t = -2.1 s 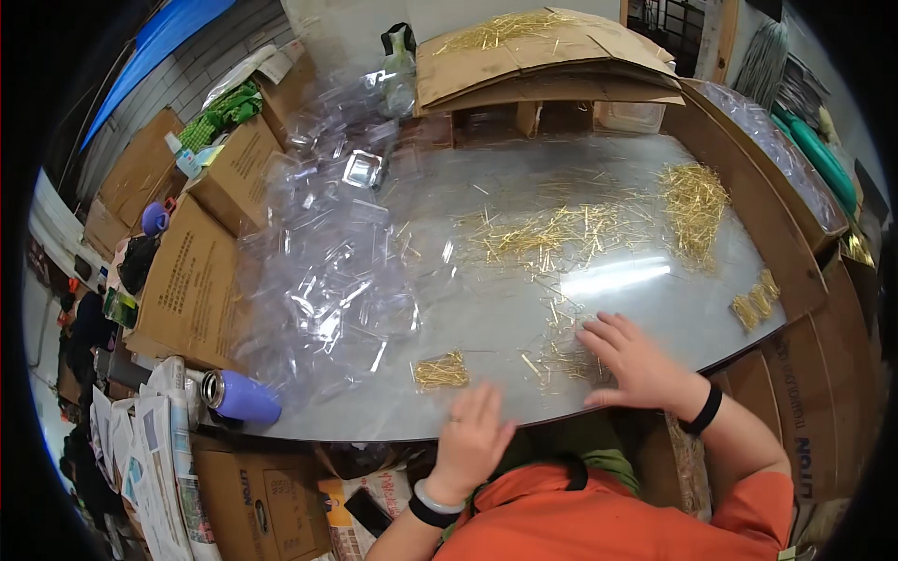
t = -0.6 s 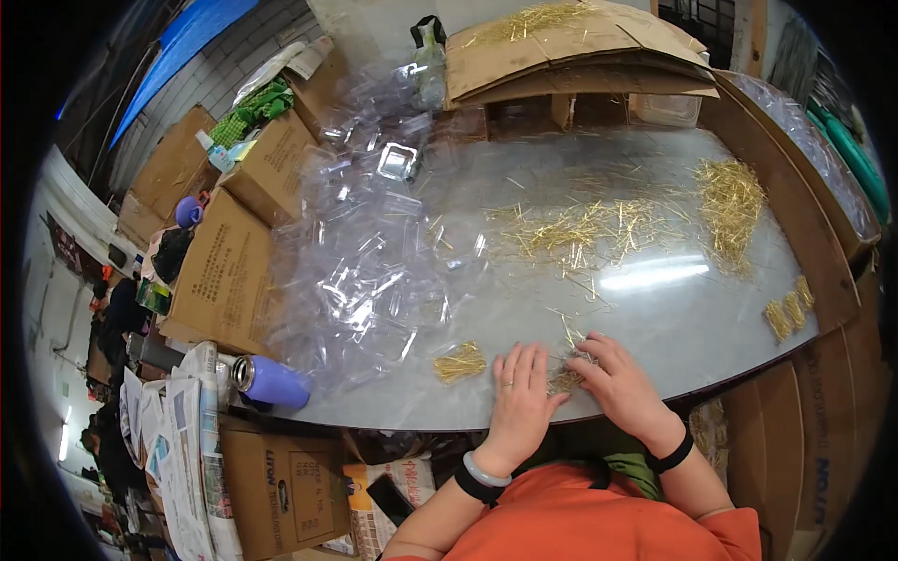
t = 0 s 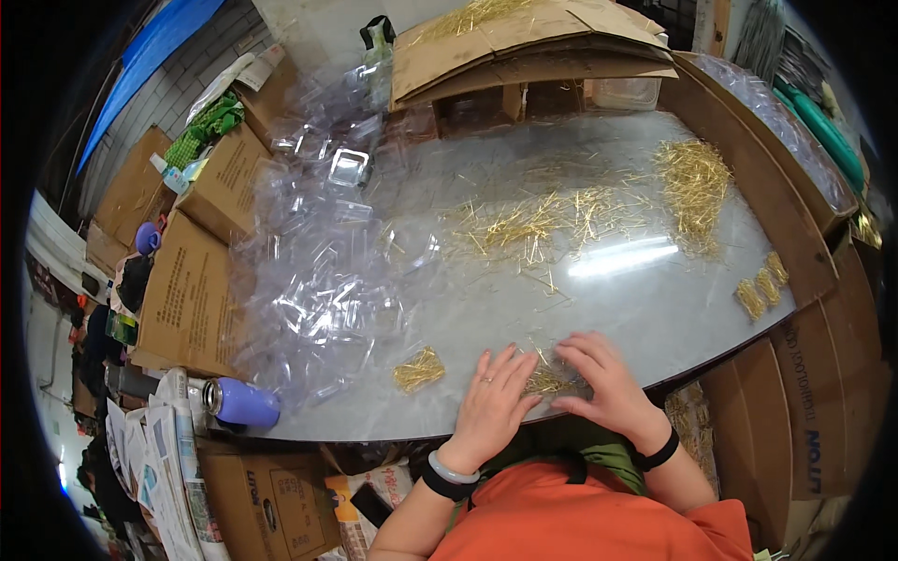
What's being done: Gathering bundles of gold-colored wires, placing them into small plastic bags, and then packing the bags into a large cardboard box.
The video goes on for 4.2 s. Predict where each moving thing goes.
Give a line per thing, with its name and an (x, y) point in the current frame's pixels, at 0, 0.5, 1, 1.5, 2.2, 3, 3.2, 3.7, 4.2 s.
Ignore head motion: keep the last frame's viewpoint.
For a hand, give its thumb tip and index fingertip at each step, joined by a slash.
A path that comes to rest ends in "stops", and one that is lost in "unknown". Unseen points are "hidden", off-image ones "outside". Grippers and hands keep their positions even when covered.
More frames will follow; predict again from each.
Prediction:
small bundle of gold wires: (547, 377) (543, 379) (560, 365) (549, 373) (528, 369) (548, 371) (556, 373) (548, 377) (529, 380)
left hand: (536, 400)/(532, 354) (530, 393)/(523, 345) (546, 400)/(544, 348) (554, 400)/(541, 338) (514, 388)/(500, 354) (547, 393)/(547, 348) (553, 394)/(553, 348) (542, 394)/(537, 339) (522, 404)/(508, 340)
right hand: (554, 405)/(554, 352) (557, 401)/(544, 358) (599, 375)/(590, 346) (563, 393)/(555, 340) (563, 384)/(550, 361) (571, 400)/(562, 366) (572, 391)/(560, 355) (561, 391)/(554, 340) (548, 400)/(543, 357)

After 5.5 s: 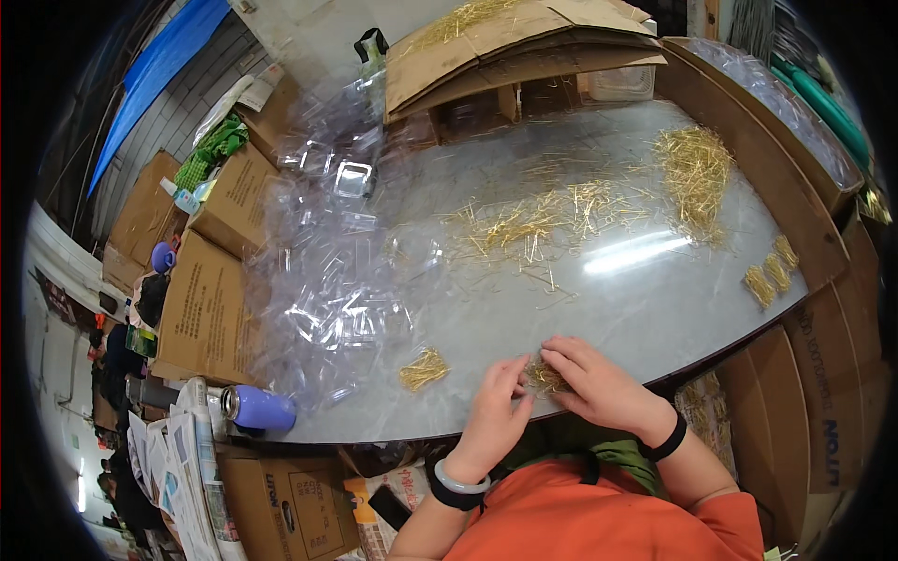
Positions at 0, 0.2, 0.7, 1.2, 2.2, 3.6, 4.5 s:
small bundle of gold wires: (543, 379) (549, 376) (573, 369) (562, 373) (553, 379) hidden (548, 363)
left hand: (534, 400)/(527, 355) (545, 402)/(536, 347) (562, 397)/(560, 350) (558, 389)/(553, 342) (548, 393)/(541, 341) (569, 364)/(548, 317) (350, 359)/(330, 342)
right hand: (560, 398)/(545, 354) (560, 396)/(546, 350) (594, 391)/(593, 352) (580, 382)/(560, 332) (566, 391)/(553, 358) (574, 361)/(565, 327) (565, 365)/(560, 347)

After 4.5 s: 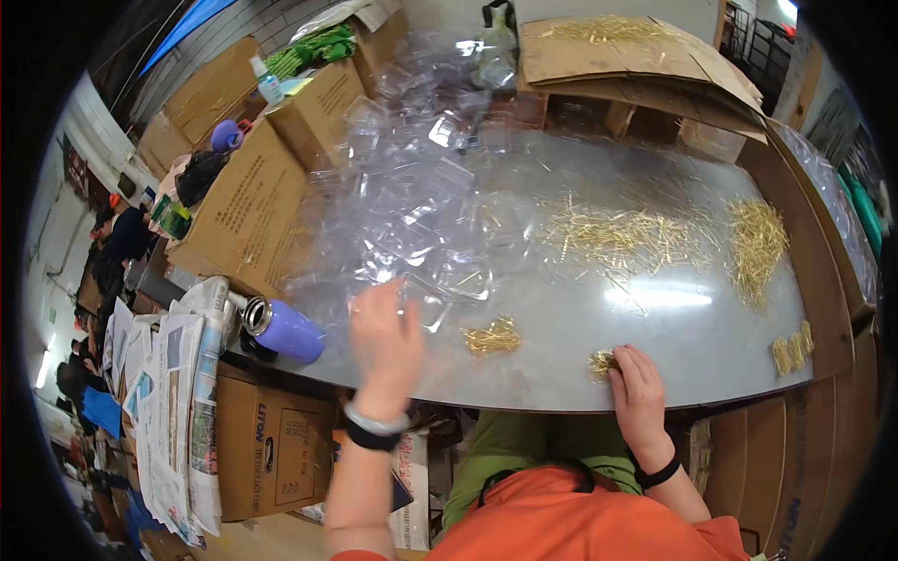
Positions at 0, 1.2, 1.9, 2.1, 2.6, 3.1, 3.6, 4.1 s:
small bundle of gold wires: (602, 365) (576, 392) (576, 376) (583, 379) (600, 378) (610, 385) (608, 384) (598, 376)
small clear plastic bag: hidden hidden (579, 366) (584, 376) (601, 379) (611, 387) (609, 385) (599, 378)
left hand: (413, 307)/(398, 283) (551, 433)/(555, 408) (576, 396)/(566, 345) (578, 393)/(569, 339) (595, 401)/(591, 352) (599, 399)/(599, 353) (597, 396)/(598, 353) (586, 389)/(599, 362)
right hand: (616, 371)/(618, 353) (595, 402)/(592, 384) (600, 391)/(597, 376) (603, 389)/(596, 371) (625, 381)/(629, 349) (639, 369)/(637, 351) (627, 397)/(636, 369) (615, 385)/(627, 357)

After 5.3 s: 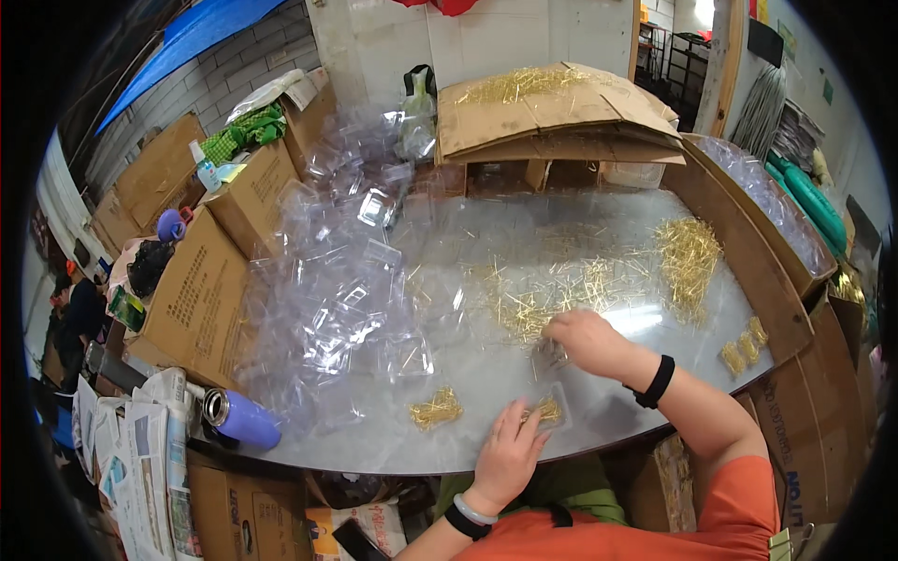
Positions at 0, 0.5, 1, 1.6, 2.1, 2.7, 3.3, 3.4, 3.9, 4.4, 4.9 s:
small bundle of gold wires: (544, 411) (528, 415) (517, 419) (500, 420) (481, 399) (479, 392) stops
small clear plastic bag: (547, 407) (529, 414) (519, 419) (502, 420) (480, 398) stops
loose pile of gold wires: (550, 302) (561, 308) (581, 300) (620, 304) stops
left hand: (542, 435)/(538, 411) (525, 442)/(521, 412) (516, 442)/(510, 417) (494, 442)/(494, 418) (492, 440)/(488, 413) (523, 443)/(515, 409) (527, 437)/(518, 401) (527, 437)/(517, 401) (526, 439)/(517, 403) (562, 438)/(557, 399) (566, 435)/(551, 392)
right hand: (565, 344)/(544, 330) (564, 330)/(552, 309) (576, 303)/(573, 290) (554, 406)/(541, 376) (559, 391)/(568, 360) (553, 403)/(562, 371) (544, 412)/(548, 382) (543, 412)/(546, 383) (570, 400)/(556, 377) (563, 356)/(553, 348) (566, 351)/(564, 346)

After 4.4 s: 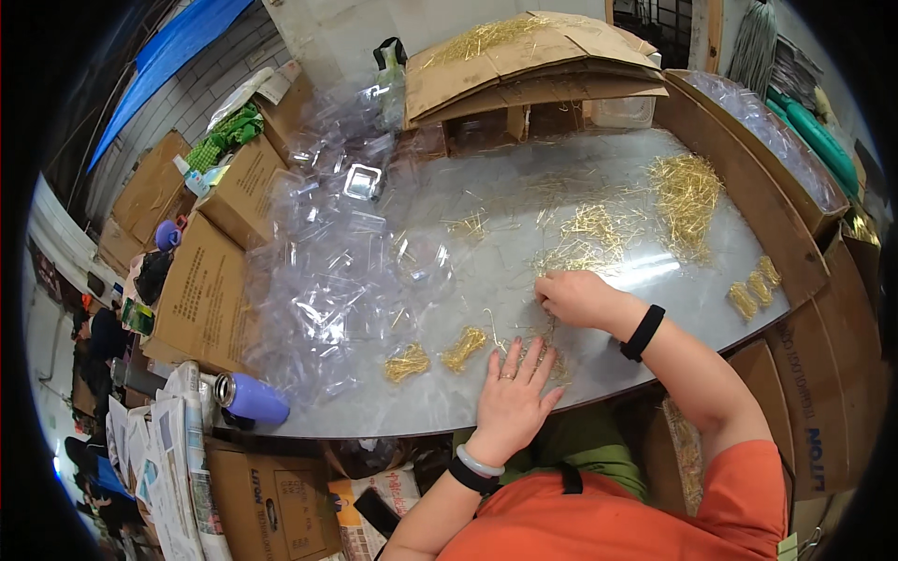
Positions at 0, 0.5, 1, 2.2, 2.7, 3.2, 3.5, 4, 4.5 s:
small bundle of gold wires: (540, 358) (537, 354) (549, 352) (549, 360) (560, 365) (540, 374) (557, 367) (560, 370) (543, 373)
left hand: (559, 391)/(551, 351) (564, 388)/(544, 343) (562, 394)/(547, 343) (534, 389)/(519, 344) (550, 394)/(551, 349) (536, 388)/(517, 336) (542, 394)/(532, 343) (554, 396)/(551, 351) (546, 395)/(531, 342)
right hand: (557, 306)/(546, 298) (559, 300)/(556, 295) (574, 334)/(550, 316) (580, 385)/(563, 324) (574, 388)/(580, 328) (554, 401)/(535, 350) (597, 379)/(596, 340) (578, 387)/(586, 345) (586, 376)/(563, 355)

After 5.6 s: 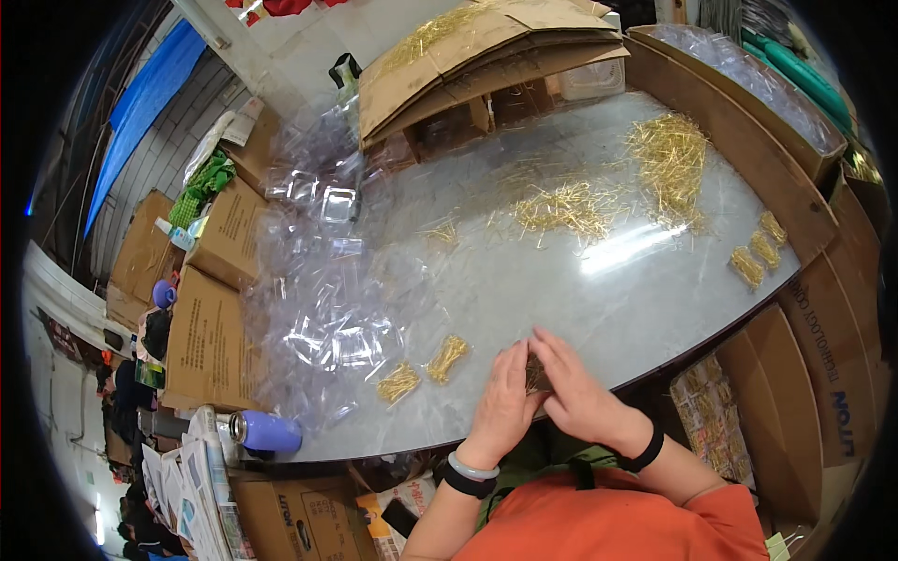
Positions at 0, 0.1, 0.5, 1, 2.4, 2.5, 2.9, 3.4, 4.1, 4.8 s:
small bundle of gold wires: (536, 373) (540, 374) (527, 378) (539, 374) (558, 376) (559, 377) (551, 373) (552, 371) (533, 382) (525, 385)
left hand: (542, 391)/(524, 341) (544, 395)/(519, 339) (519, 408)/(498, 378) (529, 400)/(513, 357) (551, 394)/(543, 357) (552, 393)/(545, 355) (544, 395)/(528, 354) (544, 395)/(536, 356) (536, 400)/(510, 345) (510, 412)/(498, 385)
right hand: (548, 393)/(537, 339) (556, 387)/(546, 328) (545, 399)/(529, 348) (557, 388)/(538, 346) (569, 395)/(568, 355) (569, 393)/(567, 356) (581, 375)/(576, 347) (580, 368)/(570, 342) (557, 398)/(543, 370) (540, 408)/(530, 359)

